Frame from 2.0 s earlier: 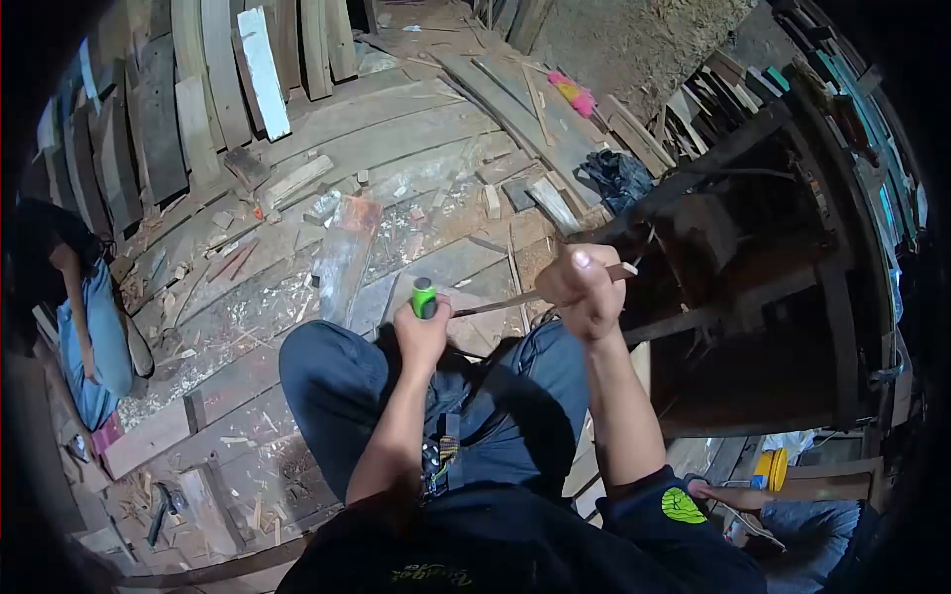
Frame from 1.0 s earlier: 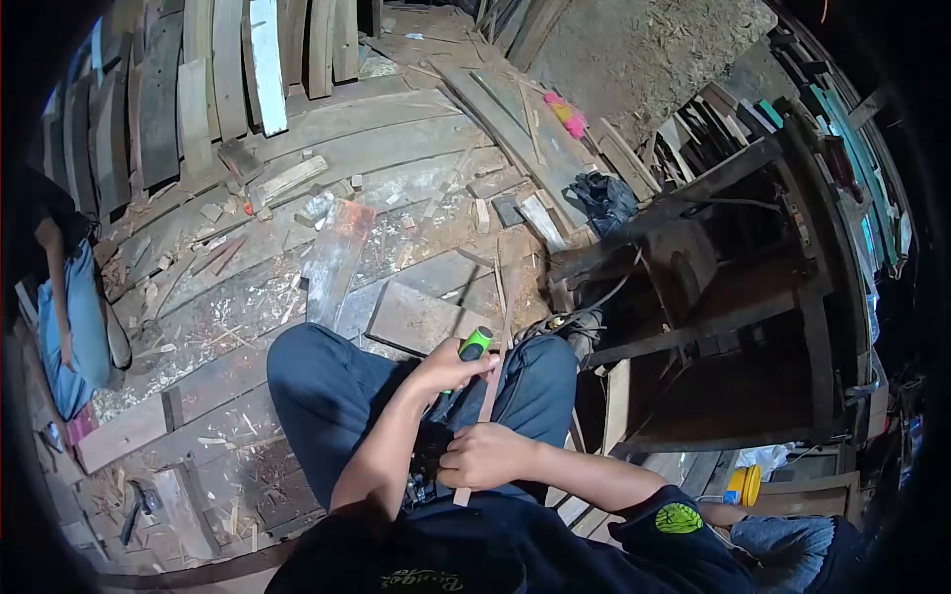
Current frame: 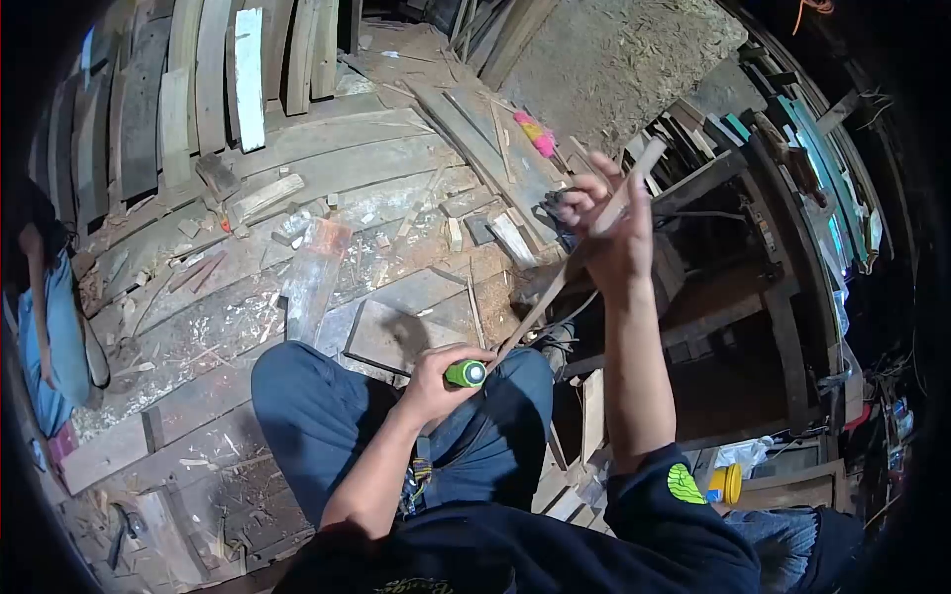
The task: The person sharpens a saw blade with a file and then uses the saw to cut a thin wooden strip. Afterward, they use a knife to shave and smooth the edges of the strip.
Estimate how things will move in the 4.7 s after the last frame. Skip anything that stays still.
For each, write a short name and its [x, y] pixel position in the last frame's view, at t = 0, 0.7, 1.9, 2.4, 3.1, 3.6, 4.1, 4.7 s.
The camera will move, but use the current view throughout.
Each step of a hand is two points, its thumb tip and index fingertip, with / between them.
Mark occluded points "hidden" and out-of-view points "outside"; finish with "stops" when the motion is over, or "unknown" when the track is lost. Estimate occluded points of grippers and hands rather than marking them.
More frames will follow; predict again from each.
green-handled chisel: [458, 377] [369, 343] [491, 422] [540, 480] [540, 485] [531, 480] [545, 489] [537, 475]
thin wooden strip: [565, 278] [519, 349] [546, 396] [549, 413] [547, 417] stops
left hand: [483, 376]/[488, 359] [393, 324]/[387, 338] [543, 429]/[513, 424] [570, 517]/[559, 502] [579, 520]/[558, 513] [567, 514]/[550, 506] [582, 524]/[565, 518] [571, 497]/[558, 500]
right hand: [639, 172]/[592, 156] [667, 358]/[599, 369] [622, 443]/[610, 456] [612, 470]/[609, 475] [603, 478]/[606, 480] [600, 484]/[603, 482] [606, 478]/[603, 482] [608, 481]/[597, 491]

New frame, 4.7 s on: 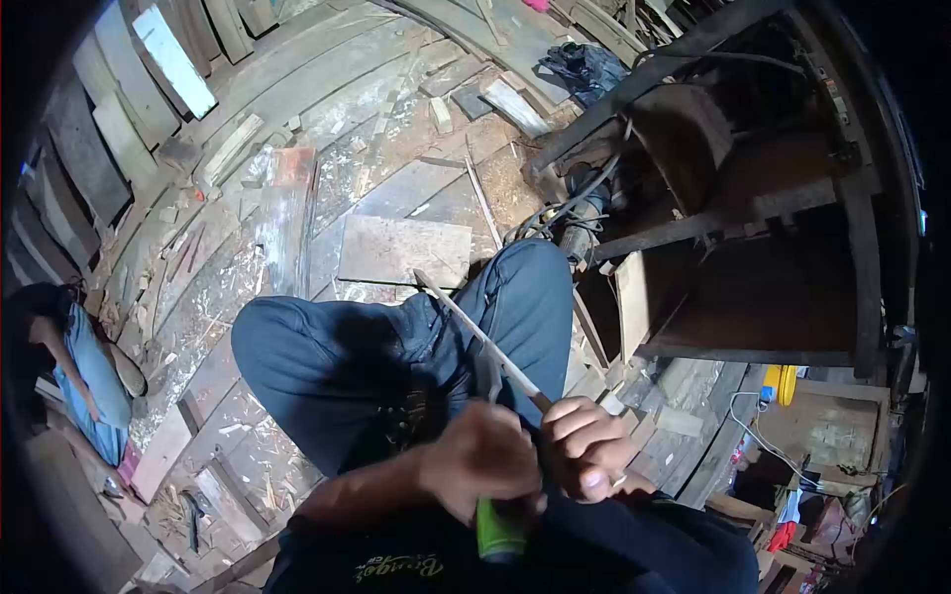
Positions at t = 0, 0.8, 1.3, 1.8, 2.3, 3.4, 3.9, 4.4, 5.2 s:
green-handled chisel: [495, 456] [498, 463] [499, 473] [480, 492] [497, 473] [494, 459] [493, 434] [487, 423] [501, 428]
thin wooden strip: [514, 371] [517, 363] [540, 372] [527, 384] [516, 376] [513, 367] [501, 372] [498, 364] [500, 360]
left hand: [538, 491]/[520, 493] [533, 512]/[517, 496] [507, 522]/[520, 494] [528, 518]/[499, 510] [537, 521]/[512, 506] [538, 509]/[512, 496] [537, 478]/[513, 461] [523, 467]/[507, 447] [528, 484]/[519, 461]
right hand: [594, 472]/[592, 465] [603, 468]/[598, 459] [604, 456]/[596, 459] [587, 464]/[580, 466] [596, 467]/[592, 465] [600, 465]/[597, 465] [585, 479]/[582, 471] [589, 465]/[585, 464] [637, 439]/[601, 449]

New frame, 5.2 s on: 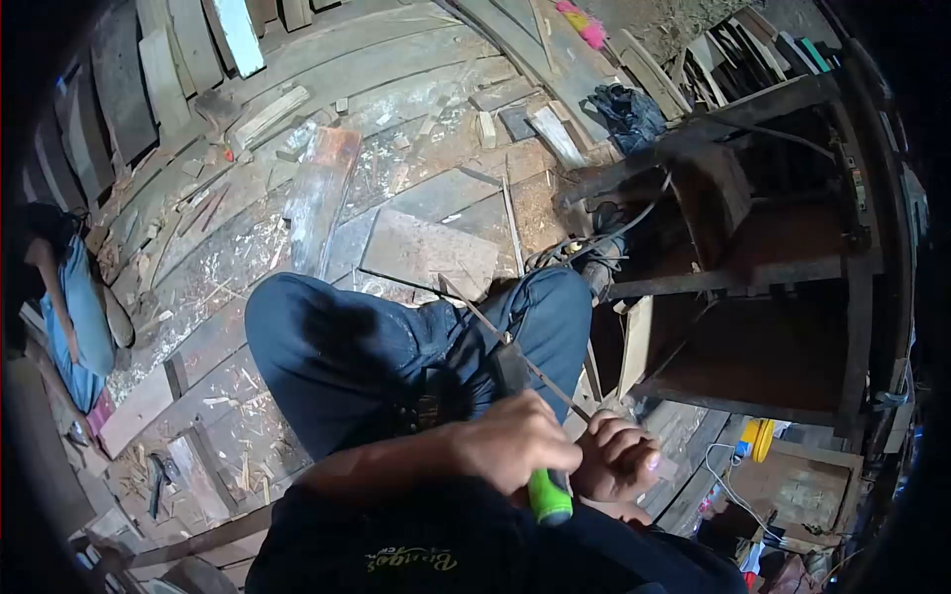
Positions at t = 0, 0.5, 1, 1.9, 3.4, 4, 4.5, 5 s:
green-handled chisel: [532, 441] [539, 432] [520, 397] [546, 468] [539, 475] [527, 472] [524, 435] [518, 429]
thin wooden strip: [541, 377] [545, 365] [542, 363] [538, 360] [528, 367] [520, 362] [511, 364] [521, 358]
left hand: [550, 496]/[546, 474] [556, 486]/[556, 461] [549, 443]/[539, 421] [583, 517]/[557, 498] [560, 523]/[548, 505] [557, 523]/[538, 499] [553, 476]/[537, 458] [544, 470]/[531, 456]
right hand: [660, 459]/[620, 468] [673, 436]/[633, 449] [667, 440]/[628, 458] [662, 434]/[628, 454] [652, 448]/[619, 462] [657, 439]/[621, 456] [640, 453]/[608, 465] [648, 450]/[617, 463]

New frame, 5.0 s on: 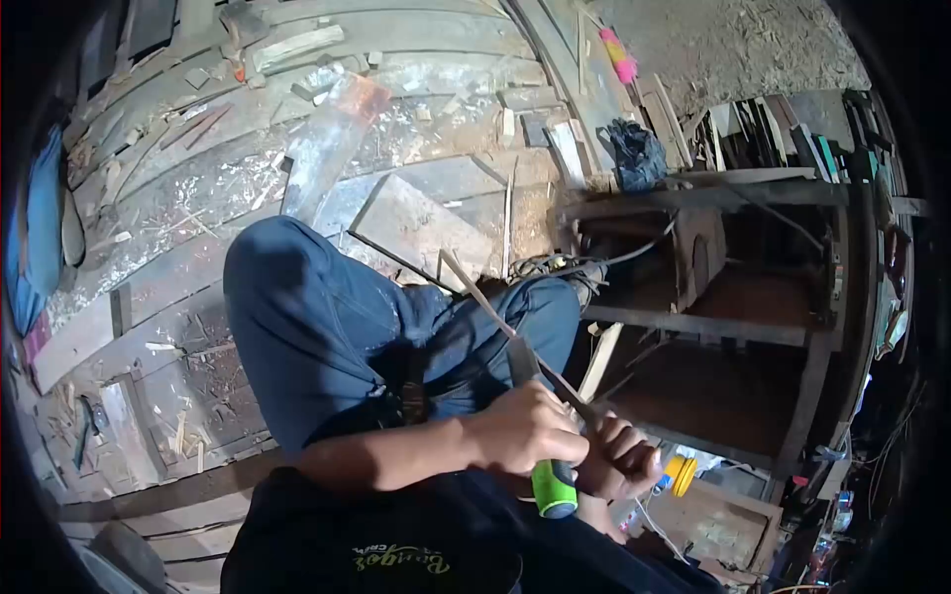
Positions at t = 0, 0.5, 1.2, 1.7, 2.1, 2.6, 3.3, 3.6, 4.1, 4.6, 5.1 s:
green-handled chisel: [541, 432] [541, 427] [546, 440] [537, 439] [545, 437] [542, 420] [524, 387] [531, 427] [532, 490] [531, 500] [520, 486]
thin wooden strip: [539, 362] [537, 361] [533, 366] [532, 364] [531, 361] [535, 358] [532, 360] [529, 361] [529, 375] [523, 386] [510, 385]
left hand: [564, 473]/[552, 459] [560, 461]/[550, 449] [558, 477]/[553, 463] [556, 484]/[552, 471] [560, 468]/[554, 456] [561, 455]/[555, 446] [558, 438]/[542, 414] [563, 469]/[545, 450] [566, 543]/[535, 525] [553, 552]/[535, 531] [543, 536]/[530, 517]
right hand: [654, 460]/[616, 471] [658, 454]/[618, 469] [646, 466]/[612, 475] [643, 466]/[612, 473] [651, 461]/[615, 471] [659, 455]/[623, 465] [654, 461]/[620, 466] [624, 475]/[612, 476] [596, 500]/[601, 484] [573, 508]/[583, 496] [548, 512]/[565, 501]

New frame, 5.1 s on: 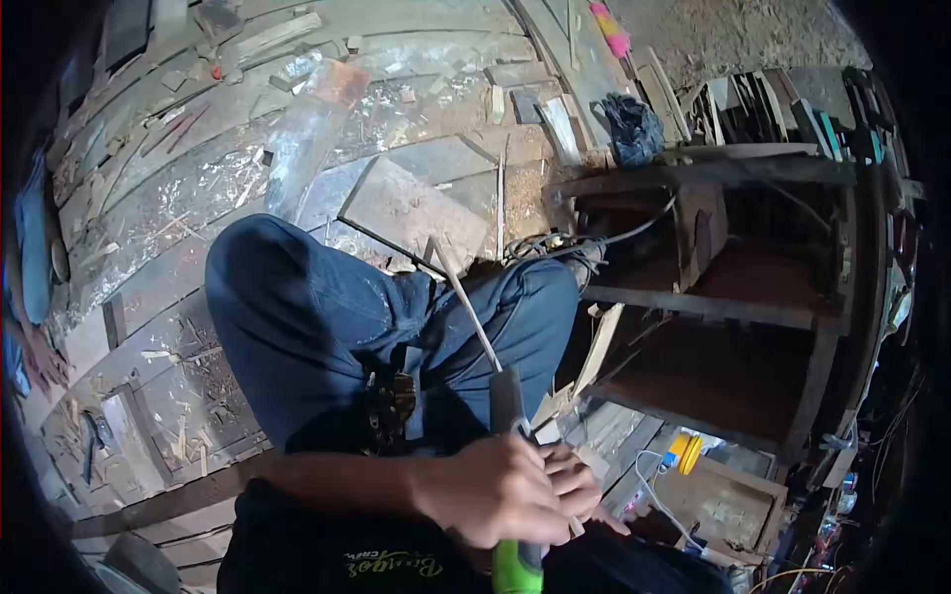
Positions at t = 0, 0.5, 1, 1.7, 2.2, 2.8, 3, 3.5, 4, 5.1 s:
green-handled chisel: [514, 490] [492, 473] [499, 489] [540, 474] [531, 484] [523, 486] [489, 486] [494, 499] [512, 491] [514, 499]
thin wooden strip: [504, 380] [517, 385] [518, 397] [508, 396] [512, 398] [515, 397] [509, 395] [503, 392] [495, 388] [485, 384]
left hand: [539, 543]/[525, 523] [500, 563]/[508, 491] [514, 535]/[499, 467] [569, 508]/[514, 450] [554, 514]/[515, 456] [539, 503]/[520, 452] [509, 487]/[495, 450] [507, 493]/[506, 461] [525, 480]/[520, 454] [526, 489]/[525, 462]
right hand: [545, 515]/[564, 500] [513, 530]/[535, 515] [513, 539]/[524, 520] [512, 541]/[507, 529] [515, 540]/[512, 528] [514, 536]/[519, 519] [510, 534]/[507, 531] [507, 536]/[507, 528] [500, 535]/[500, 523] [485, 524]/[473, 516]

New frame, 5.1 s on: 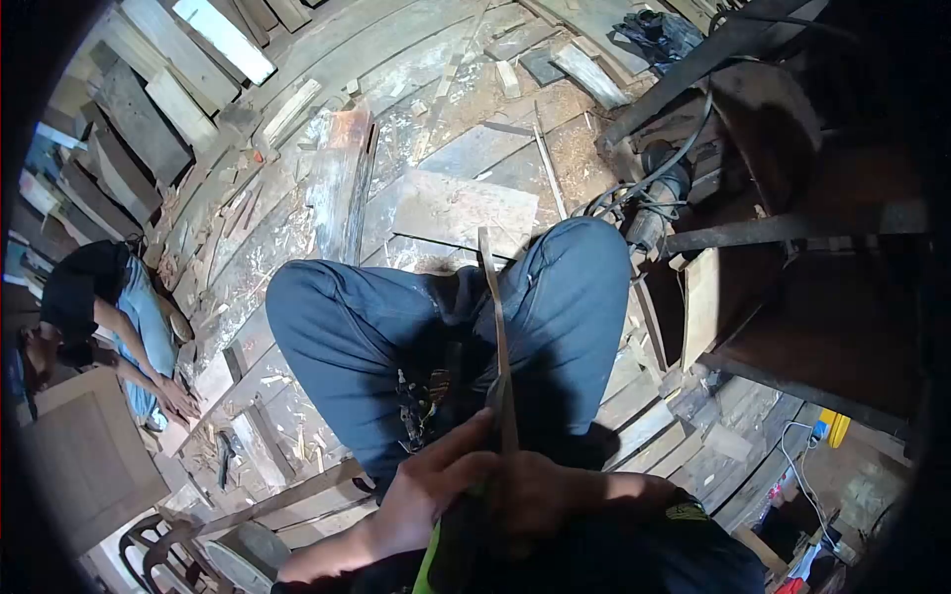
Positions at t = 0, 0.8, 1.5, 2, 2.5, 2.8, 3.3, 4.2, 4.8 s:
green-handled chisel: [467, 497] [473, 480] [459, 439] [486, 463] [482, 444] [485, 443] [488, 433] [498, 414] [490, 405]
left hand: [488, 489]/[490, 459] [487, 464]/[493, 433] [480, 435]/[479, 415] [488, 439]/[504, 412] [483, 430]/[496, 407] [477, 432]/[501, 405] [484, 423]/[503, 397] [499, 408]/[509, 385] [490, 403]/[497, 381]
right hand: [490, 521]/[481, 510] [498, 525]/[525, 516] [513, 513]/[551, 510] [509, 516]/[544, 508] [507, 515]/[546, 505] [504, 511]/[545, 504] [509, 507]/[547, 503] [518, 513]/[542, 504] [519, 507]/[535, 499]

